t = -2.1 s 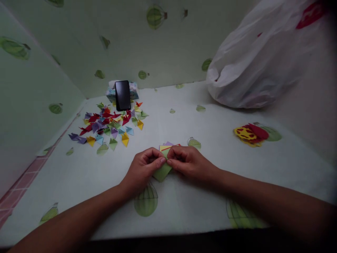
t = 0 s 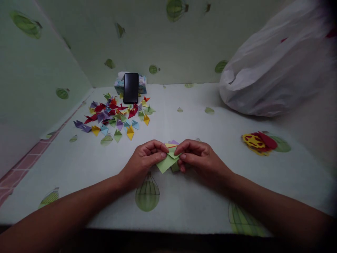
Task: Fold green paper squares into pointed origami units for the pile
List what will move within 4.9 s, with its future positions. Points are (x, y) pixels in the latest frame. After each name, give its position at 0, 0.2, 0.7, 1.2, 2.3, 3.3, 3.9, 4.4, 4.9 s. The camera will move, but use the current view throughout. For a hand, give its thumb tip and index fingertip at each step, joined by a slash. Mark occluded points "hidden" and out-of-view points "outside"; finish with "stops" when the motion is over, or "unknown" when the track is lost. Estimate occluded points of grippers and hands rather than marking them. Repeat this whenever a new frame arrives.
folded green origami paper: (168, 162) (167, 161) (166, 160) (168, 159) (168, 161) (168, 162) (168, 158) (172, 155) (173, 164)
left hand: (167, 153)/(166, 153) (165, 153)/(165, 153) (168, 151)/(166, 150) (168, 154)/(167, 152) (169, 155)/(167, 159) (170, 155)/(169, 160) (167, 150)/(164, 157) (169, 156)/(168, 161) (173, 160)/(169, 158)
right hand: (178, 157)/(177, 156) (178, 159)/(176, 159) (177, 159)/(173, 157) (172, 157)/(177, 163) (173, 157)/(178, 166) (174, 157)/(178, 164) (175, 156)/(181, 161) (173, 162)/(177, 170) (174, 159)/(177, 159)

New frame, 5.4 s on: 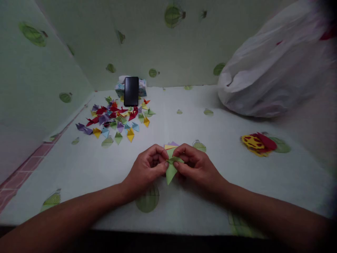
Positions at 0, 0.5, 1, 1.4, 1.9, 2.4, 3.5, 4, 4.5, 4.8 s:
folded green origami paper: (172, 169) (173, 167) (171, 167) (171, 168) (168, 163) (170, 165) (169, 162) (168, 163) (170, 168) (170, 168)
left hand: (170, 163)/(167, 160) (173, 162)/(169, 165) (169, 161)/(170, 166) (170, 160)/(169, 168) (166, 154)/(165, 162) (170, 158)/(169, 164) (167, 155)/(164, 164) (166, 156)/(163, 164) (170, 160)/(165, 168) (170, 161)/(164, 169)
right hand: (172, 162)/(175, 161) (174, 162)/(174, 162) (181, 163)/(174, 169) (179, 164)/(173, 169) (178, 149)/(172, 157) (172, 157)/(177, 166) (176, 156)/(178, 158) (176, 154)/(179, 162) (171, 159)/(178, 166) (173, 157)/(182, 169)

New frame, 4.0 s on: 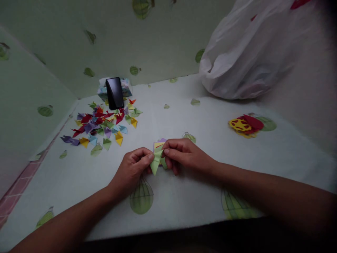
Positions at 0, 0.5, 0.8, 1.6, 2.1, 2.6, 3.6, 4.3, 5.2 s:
right hand: (162, 151)/(166, 159) (157, 157)/(166, 163) (159, 155)/(170, 166) (160, 153)/(169, 163) (158, 154)/(165, 159) (157, 155)/(163, 159) (155, 162)/(159, 161) (158, 155)/(163, 163) (155, 162)/(160, 167)

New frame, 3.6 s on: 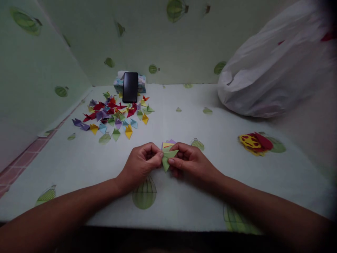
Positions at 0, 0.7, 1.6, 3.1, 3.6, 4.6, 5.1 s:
left hand: (165, 154)/(161, 159) (163, 148)/(161, 157) (169, 152)/(165, 164) (169, 156)/(164, 159) (167, 158)/(162, 161) (168, 163)/(166, 167) (168, 159)/(167, 165)
right hand: (166, 160)/(169, 160) (171, 154)/(174, 162) (168, 160)/(171, 166) (170, 153)/(173, 160) (168, 157)/(169, 152) (170, 158)/(173, 166) (170, 158)/(174, 165)

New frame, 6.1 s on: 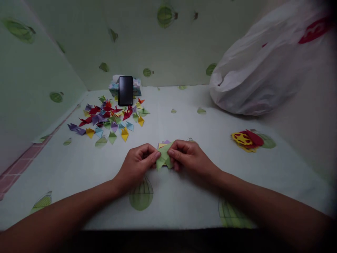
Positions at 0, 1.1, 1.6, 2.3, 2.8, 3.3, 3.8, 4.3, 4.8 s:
folded green origami paper: (162, 159) (163, 156) (162, 157) (164, 156) (168, 157) (168, 159) (169, 157) stops
left hand: (161, 153)/(158, 160) (164, 150)/(159, 160) (164, 151)/(158, 162) (161, 151)/(158, 157) (166, 156)/(165, 156) (165, 157)/(159, 157) (171, 166)/(165, 159) (162, 165)/(166, 161) (159, 160)/(163, 159)
right hand: (167, 151)/(173, 159) (162, 160)/(168, 164) (162, 162)/(168, 166) (166, 165)/(167, 162) (173, 160)/(171, 166) (171, 160)/(168, 162) (173, 161)/(171, 160) (171, 162)/(170, 158) (172, 160)/(173, 160)

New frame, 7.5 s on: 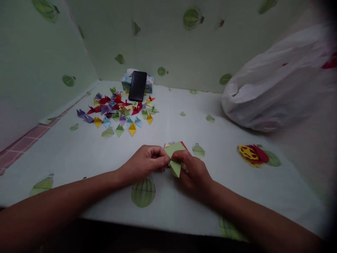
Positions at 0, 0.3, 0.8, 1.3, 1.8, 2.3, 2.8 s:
folded green origami paper: (175, 167) (175, 166) (173, 162) (172, 155) (171, 146) (172, 153) (168, 159)
left hand: (172, 159)/(168, 164) (171, 158)/(167, 163) (171, 156)/(167, 161) (169, 152)/(164, 158) (163, 147)/(163, 150) (170, 152)/(169, 149) (171, 156)/(168, 155)
right hand: (179, 164)/(172, 164) (174, 163)/(172, 157) (173, 159)/(173, 155) (177, 155)/(178, 150) (177, 155)/(180, 151) (176, 158)/(176, 166) (174, 160)/(174, 165)

